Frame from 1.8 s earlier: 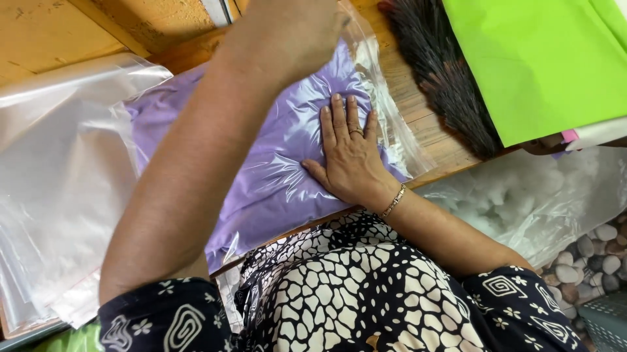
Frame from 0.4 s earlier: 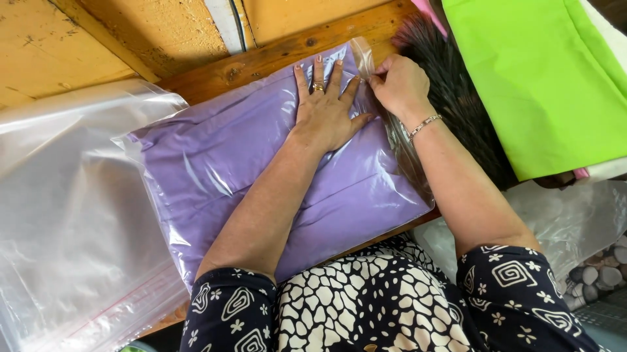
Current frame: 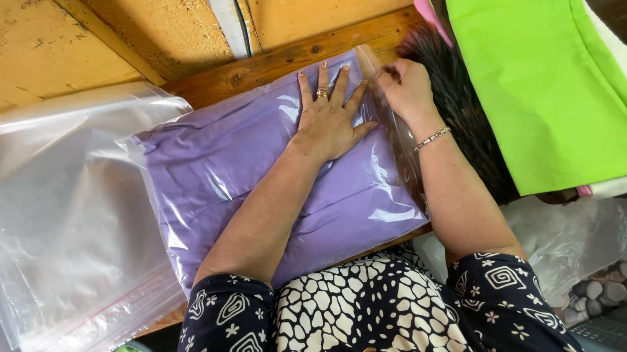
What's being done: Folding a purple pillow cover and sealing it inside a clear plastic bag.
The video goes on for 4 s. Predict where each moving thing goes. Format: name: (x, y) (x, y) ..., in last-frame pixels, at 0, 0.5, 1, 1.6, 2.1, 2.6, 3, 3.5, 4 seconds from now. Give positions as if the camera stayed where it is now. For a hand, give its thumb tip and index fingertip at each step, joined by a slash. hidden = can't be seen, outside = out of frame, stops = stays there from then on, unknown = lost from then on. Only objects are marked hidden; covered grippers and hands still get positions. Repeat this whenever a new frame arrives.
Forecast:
clear zip bag with purple pillow cover: (282, 171) (285, 168) (283, 173) (277, 177) (274, 177) stops
left hand: (379, 122)/(365, 81) (381, 120)/(368, 73) (348, 54)/(336, 40) (339, 62)/(333, 77) (342, 58)/(342, 46) (351, 73)/(344, 68) (347, 65)/(347, 66) (349, 69)/(353, 66) (350, 75)/(353, 63)
right hand: (377, 74)/(378, 75) (377, 81)/(379, 78) (371, 88)/(370, 85) (364, 100)/(366, 94) (372, 90)/(379, 89) (360, 88)/(380, 62) (363, 92)/(382, 82) (359, 94)/(369, 91) (343, 106)/(342, 77)

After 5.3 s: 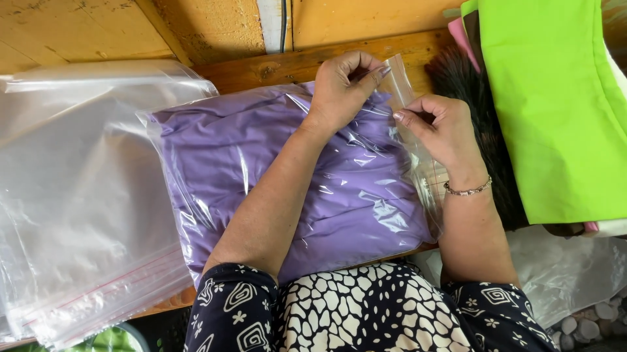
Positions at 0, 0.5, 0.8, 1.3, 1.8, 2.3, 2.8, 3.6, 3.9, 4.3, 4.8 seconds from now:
left hand: (386, 71)/(383, 77) (390, 75)/(384, 81) (395, 80)/(390, 88) (407, 89)/(401, 87) (402, 90)/(398, 94) (391, 96)/(396, 73) (393, 98)/(401, 80) (400, 87)/(395, 91) (402, 87)/(396, 92) (400, 94)/(401, 95) (401, 82)/(397, 86)
right hand: (398, 116)/(400, 117) (397, 113)/(408, 109) (401, 91)/(410, 87) (400, 95)/(410, 98) (403, 95)/(410, 96) (403, 96)/(410, 88) (405, 92)/(411, 86) (403, 103)/(407, 98) (405, 100)/(407, 103) (402, 97)/(405, 100) (408, 101)/(410, 103)

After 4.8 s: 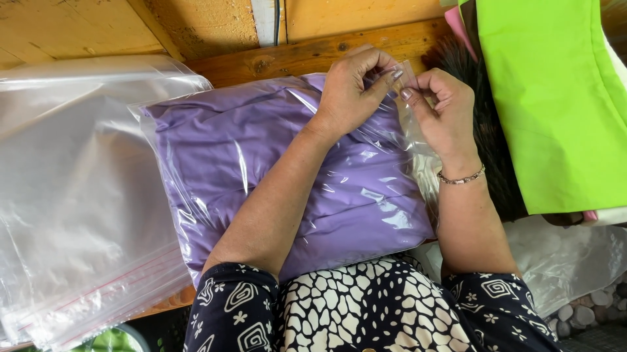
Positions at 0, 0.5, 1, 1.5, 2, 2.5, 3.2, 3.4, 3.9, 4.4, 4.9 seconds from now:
left hand: (400, 73)/(395, 76) (392, 77)/(374, 87) (394, 81)/(383, 88) (394, 89)/(389, 94) (390, 71)/(377, 76) (388, 71)/(368, 79) (396, 85)/(384, 88) (395, 84)/(382, 89) (388, 67)/(375, 75) (382, 60)/(365, 70) (376, 56)/(360, 68)
right hand: (406, 93)/(408, 94) (398, 99)/(406, 102) (397, 100)/(401, 92) (400, 98)/(405, 98) (399, 100)/(403, 104) (395, 99)/(400, 90) (402, 94)/(407, 92) (403, 91)/(404, 94) (402, 97)/(409, 103) (399, 100)/(407, 106) (399, 104)/(404, 106)

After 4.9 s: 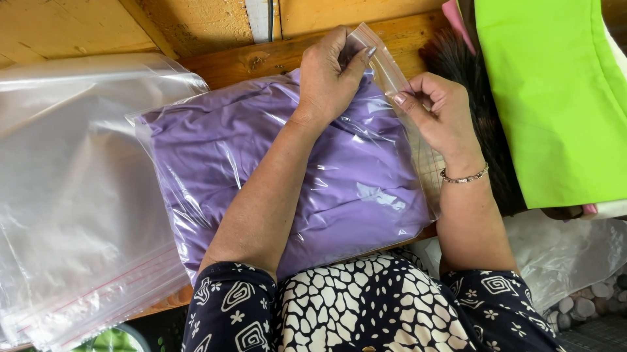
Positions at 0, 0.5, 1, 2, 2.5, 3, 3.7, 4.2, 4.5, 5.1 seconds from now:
clear zip bag with purple pillow cover: (285, 170) (288, 169) (296, 168) (300, 161) (296, 158) stops
left hand: (371, 51)/(354, 63) (364, 46)/(351, 56) (362, 45)/(349, 54) (397, 124)/(394, 97) (398, 125)/(397, 97) (400, 124)/(401, 99) (402, 123)/(401, 99) (398, 122)/(400, 97) stops
right hand: (395, 99)/(400, 101) (395, 104)/(398, 110) (404, 125)/(407, 129) (418, 149)/(421, 151) (411, 125)/(411, 114) (411, 136)/(410, 143) (402, 128)/(407, 138) (438, 199)/(439, 205) (452, 218)/(451, 223) (453, 219)/(450, 214)

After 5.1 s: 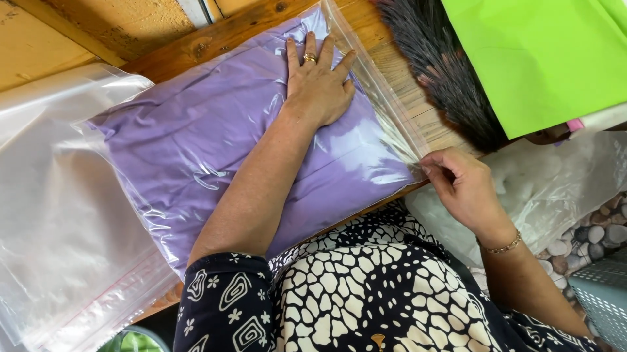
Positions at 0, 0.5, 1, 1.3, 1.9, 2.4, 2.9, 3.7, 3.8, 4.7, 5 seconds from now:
right hand: (427, 168)/(424, 163) (379, 88)/(359, 64) (400, 109)/(376, 81) (420, 149)/(395, 123) (436, 167)/(441, 163) (418, 150)/(427, 157) (432, 148)/(435, 153) (425, 163)/(434, 154) (425, 163)/(434, 147) (403, 129)/(400, 138) (403, 127)/(401, 136)

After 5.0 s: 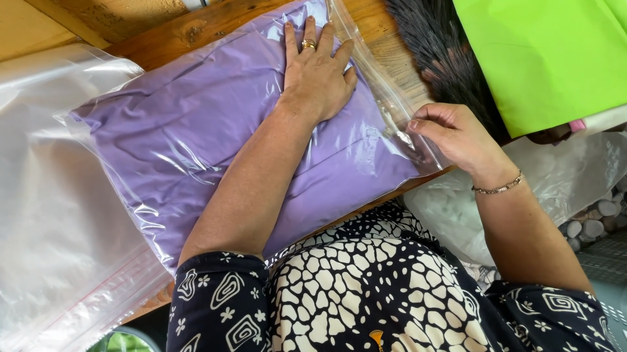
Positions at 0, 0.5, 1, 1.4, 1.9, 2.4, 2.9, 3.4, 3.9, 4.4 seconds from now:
right hand: (408, 123)/(406, 132) (401, 113)/(401, 120) (413, 132)/(416, 143) (425, 147)/(428, 163) (430, 160)/(442, 178) (428, 169)/(443, 184) (393, 97)/(391, 101) (393, 113)/(395, 121) (424, 168)/(431, 185) (430, 167)/(431, 185)

